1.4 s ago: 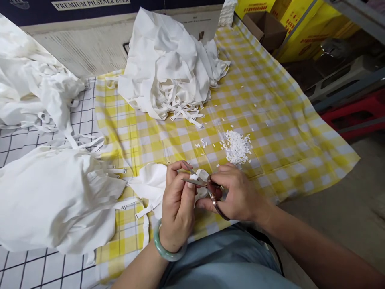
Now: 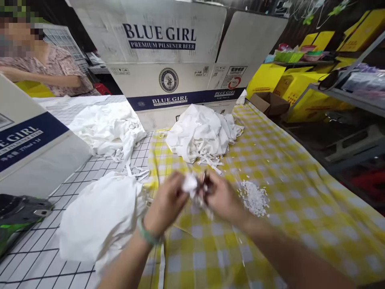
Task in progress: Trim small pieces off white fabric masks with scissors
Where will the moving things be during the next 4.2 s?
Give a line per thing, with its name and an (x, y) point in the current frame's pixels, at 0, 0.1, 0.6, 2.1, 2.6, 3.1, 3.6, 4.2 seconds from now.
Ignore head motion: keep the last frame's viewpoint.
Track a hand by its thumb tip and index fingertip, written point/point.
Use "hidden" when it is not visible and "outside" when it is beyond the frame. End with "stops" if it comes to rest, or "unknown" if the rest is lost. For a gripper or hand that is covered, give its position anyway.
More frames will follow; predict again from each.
metal scissors with copper handles: (204, 182) (206, 136) (154, 191) (247, 238) (251, 222) (226, 213) (215, 215) (219, 234)
white fabric mask: (192, 188) (190, 136) (183, 127) hidden hidden hidden hidden hidden
white fabric mask: hidden hidden (118, 222) (201, 236) (210, 234) (187, 222) (188, 238) (189, 224)
left hand: (187, 183)/(191, 184) (184, 153)/(185, 141) (145, 228)/(142, 219) (176, 217)/(188, 208) (202, 210)/(202, 214) (200, 236)/(207, 244) (195, 232)/(207, 243) (204, 221)/(211, 237)
right hand: (199, 187)/(201, 183) (200, 148)/(206, 144) (144, 202)/(152, 192) (229, 242)/(238, 237) (236, 227)/(245, 223) (208, 213)/(216, 209) (192, 229)/(201, 226) (211, 254)/(228, 244)

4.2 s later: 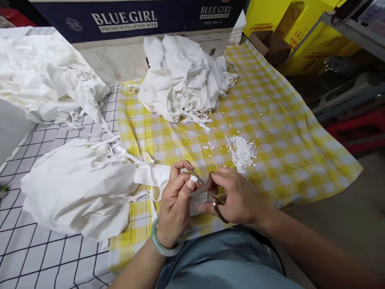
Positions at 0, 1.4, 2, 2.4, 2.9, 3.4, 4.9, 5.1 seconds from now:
metal scissors with copper handles: (208, 188) (217, 184) (256, 169) (217, 175) (187, 161) (168, 164) (196, 188) (205, 187)
white fabric mask: (174, 183) (167, 182) (175, 184) (194, 187) (191, 187) (183, 199) (164, 190) (162, 187)
left hand: (191, 178)/(199, 192) (205, 177)/(209, 189) (229, 180)/(235, 190) (155, 194)/(162, 185) (154, 193)/(157, 197) (149, 189)/(164, 196) (178, 186)/(188, 189) (190, 181)/(199, 186)
right hand: (200, 205)/(217, 195) (207, 195)/(228, 196) (232, 184)/(236, 177) (199, 181)/(209, 175) (172, 181)/(176, 175) (151, 190)/(162, 179) (187, 207)/(206, 202) (197, 204)/(217, 203)

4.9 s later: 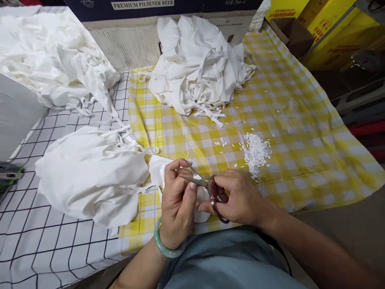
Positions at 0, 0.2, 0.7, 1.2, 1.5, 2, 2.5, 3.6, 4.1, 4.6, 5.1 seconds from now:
metal scissors with copper handles: (209, 185) (218, 185) (254, 177) (214, 111) (233, 54) (153, 181) (213, 208) (223, 160) (256, 167) hidden (217, 183)
white fabric mask: (171, 183) (169, 180) (191, 197) (183, 114) (186, 60) (186, 60) hidden hidden hidden hidden hidden
white fabric mask: hidden hidden hidden hidden hidden (116, 183) (156, 223) (172, 193) (89, 240) hidden (182, 203)
left hand: (193, 182)/(202, 186) (205, 178)/(214, 184) (193, 176)/(196, 186) (174, 104)/(179, 86) (156, 106)/(160, 93) (119, 202)/(122, 203) (147, 208)/(157, 200) (174, 182)/(187, 197) unknown
right hand: (199, 204)/(219, 200) (210, 202)/(230, 203) (236, 196)/(239, 182) (187, 116)/(197, 98) (209, 78)/(225, 76) (153, 192)/(153, 186) (198, 234)/(211, 220) (191, 187)/(193, 175) (166, 201)/(179, 199) unknown

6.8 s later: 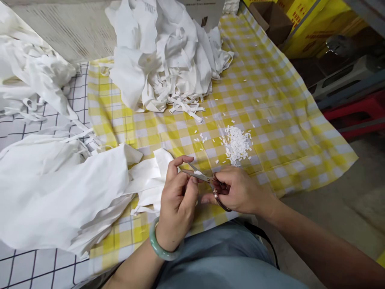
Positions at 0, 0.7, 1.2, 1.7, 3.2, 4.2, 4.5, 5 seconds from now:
metal scissors with copper handles: (211, 181) (241, 174) (243, 171) (323, 152) (151, 161) (202, 185) stops
white fabric mask: (152, 180) (159, 183) (177, 206) (266, 241) (142, 258) (175, 222) (179, 218) (180, 216)
left hand: (193, 176)/(201, 191) (215, 177)/(226, 186) (133, 212)/(139, 211) (132, 191)/(139, 180) (76, 233)/(109, 229) (176, 181)/(186, 188) (182, 181)/(191, 186) (183, 182)/(189, 184)
right hand: (199, 198)/(223, 195) (220, 201)/(222, 181) (205, 201)/(224, 191) (330, 275)/(248, 200) (131, 202)/(144, 186) (190, 215)/(212, 199) (193, 211)/(214, 197) (192, 209)/(212, 198)

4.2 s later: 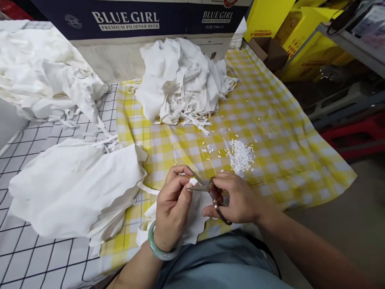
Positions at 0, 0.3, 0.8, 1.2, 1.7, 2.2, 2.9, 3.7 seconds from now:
metal scissors with copper handles: (210, 189) (210, 189) (208, 189) (211, 189) (228, 188) (192, 203) (190, 161) (198, 155)
white fabric mask: (189, 217) (193, 214) (193, 213) (196, 209) (197, 201) (184, 203) (156, 72) (156, 72)
white fabric mask: (84, 189) (84, 189) (84, 189) (84, 189) (84, 189) (84, 189) (84, 189) (141, 210)
left hand: (190, 182)/(198, 189) (195, 183)/(202, 188) (196, 184)/(200, 187) (199, 181)/(206, 190) (216, 178)/(220, 188) (172, 215)/(182, 204) (190, 168)/(194, 159) (126, 180)/(135, 180)
right hand: (199, 215)/(219, 203) (202, 212)/(221, 201) (201, 210)/(218, 202) (202, 208)/(223, 203) (220, 196)/(235, 202) (202, 209)/(196, 209) (177, 183)/(180, 178) (180, 169)/(190, 168)

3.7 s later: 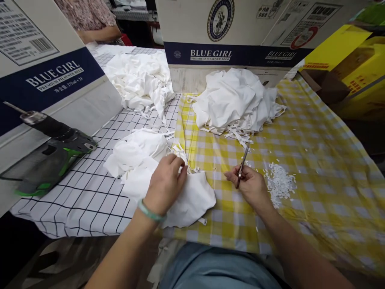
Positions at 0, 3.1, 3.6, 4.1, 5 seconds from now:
metal scissors with copper handles: (242, 165) hidden hidden hidden (253, 202)
white fabric mask: (180, 197) hidden hidden (139, 211) (180, 188)

